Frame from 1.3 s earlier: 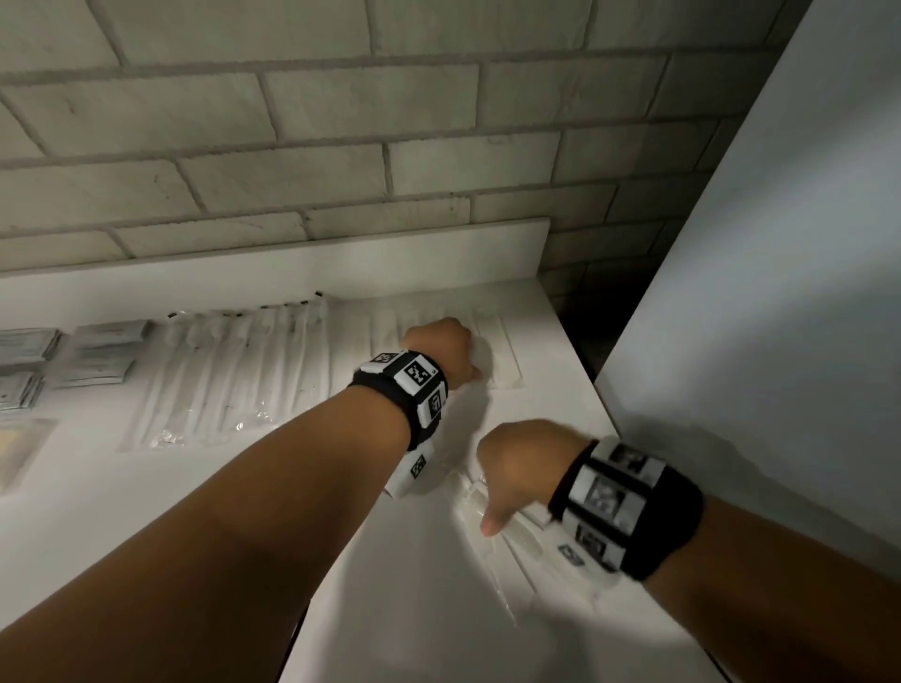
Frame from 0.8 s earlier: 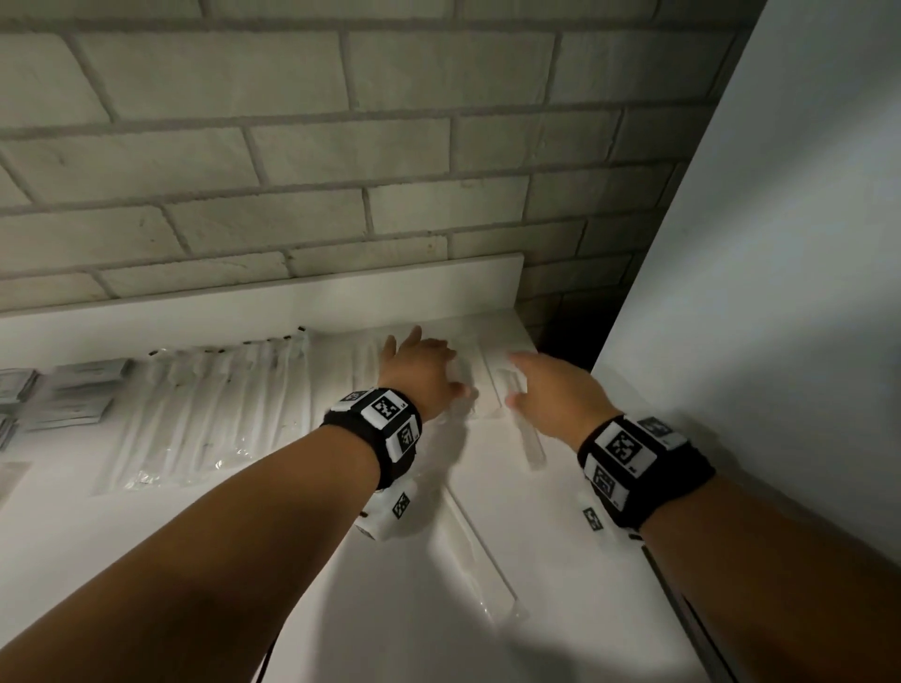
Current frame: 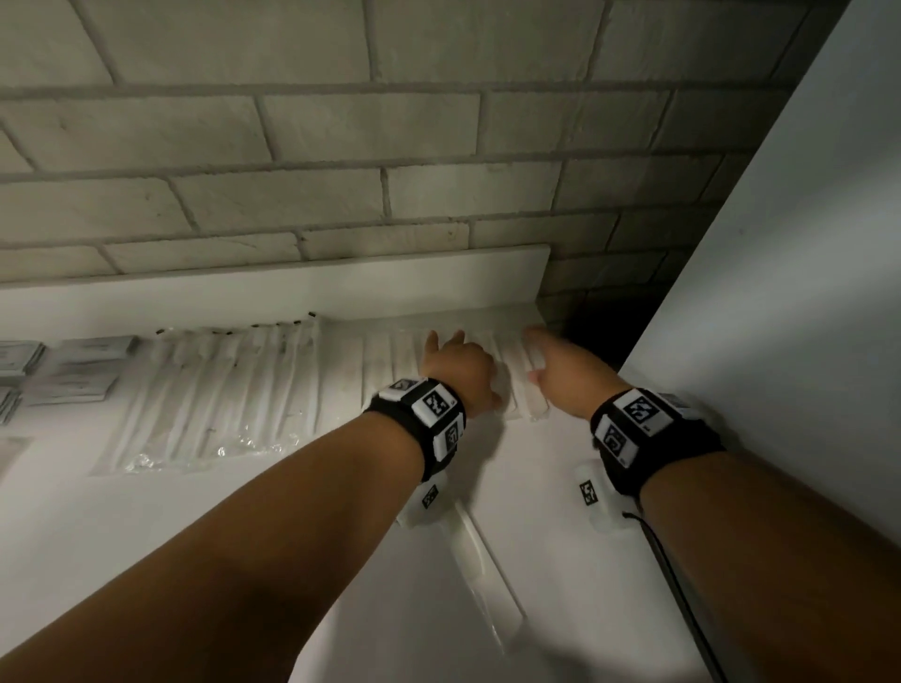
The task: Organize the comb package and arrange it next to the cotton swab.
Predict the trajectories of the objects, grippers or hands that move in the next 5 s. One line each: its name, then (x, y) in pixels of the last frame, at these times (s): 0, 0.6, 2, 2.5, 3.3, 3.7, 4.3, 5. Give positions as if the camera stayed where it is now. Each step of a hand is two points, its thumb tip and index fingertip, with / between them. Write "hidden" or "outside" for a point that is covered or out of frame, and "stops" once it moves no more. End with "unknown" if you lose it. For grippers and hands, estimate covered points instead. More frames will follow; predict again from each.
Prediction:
clear-wrapped white comb package: (531, 375) (529, 372) (529, 372) (530, 377) hidden hidden hidden (514, 367)
clear-wrapped white comb package: (484, 570) (524, 526) (557, 380) hidden hidden hidden (543, 365) (543, 365)
left hand: (501, 399)/(491, 369) (502, 401)/(488, 366) (533, 395)/(520, 368) (507, 384)/(503, 351) (479, 404)/(471, 372) (446, 393)/(446, 360) (419, 403)/(419, 368) (393, 408)/(395, 375)
right hand: (532, 372)/(525, 337) (507, 515)/(514, 480) (566, 376)/(544, 356) (547, 375)/(528, 349) (508, 403)/(490, 375) (489, 399)/(474, 375) (452, 406)/(436, 382) (418, 409)/(409, 384)

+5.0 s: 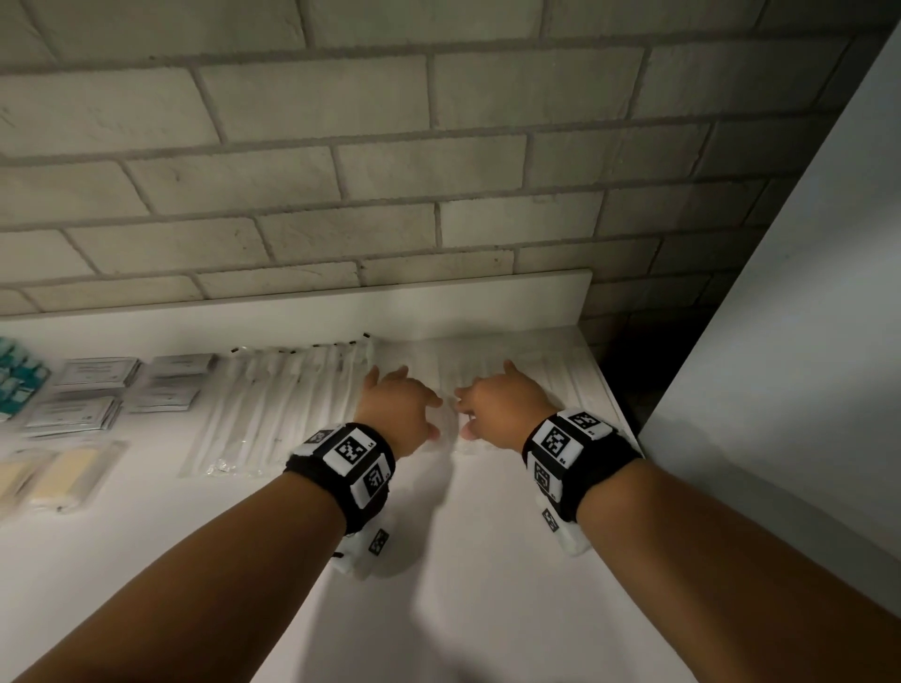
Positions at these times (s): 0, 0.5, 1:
left hand: (442, 424)/(443, 393) (411, 404)/(414, 387) (410, 420)/(412, 399)
right hand: (464, 426)/(456, 402) (454, 411)/(448, 407) (445, 426)/(439, 416)

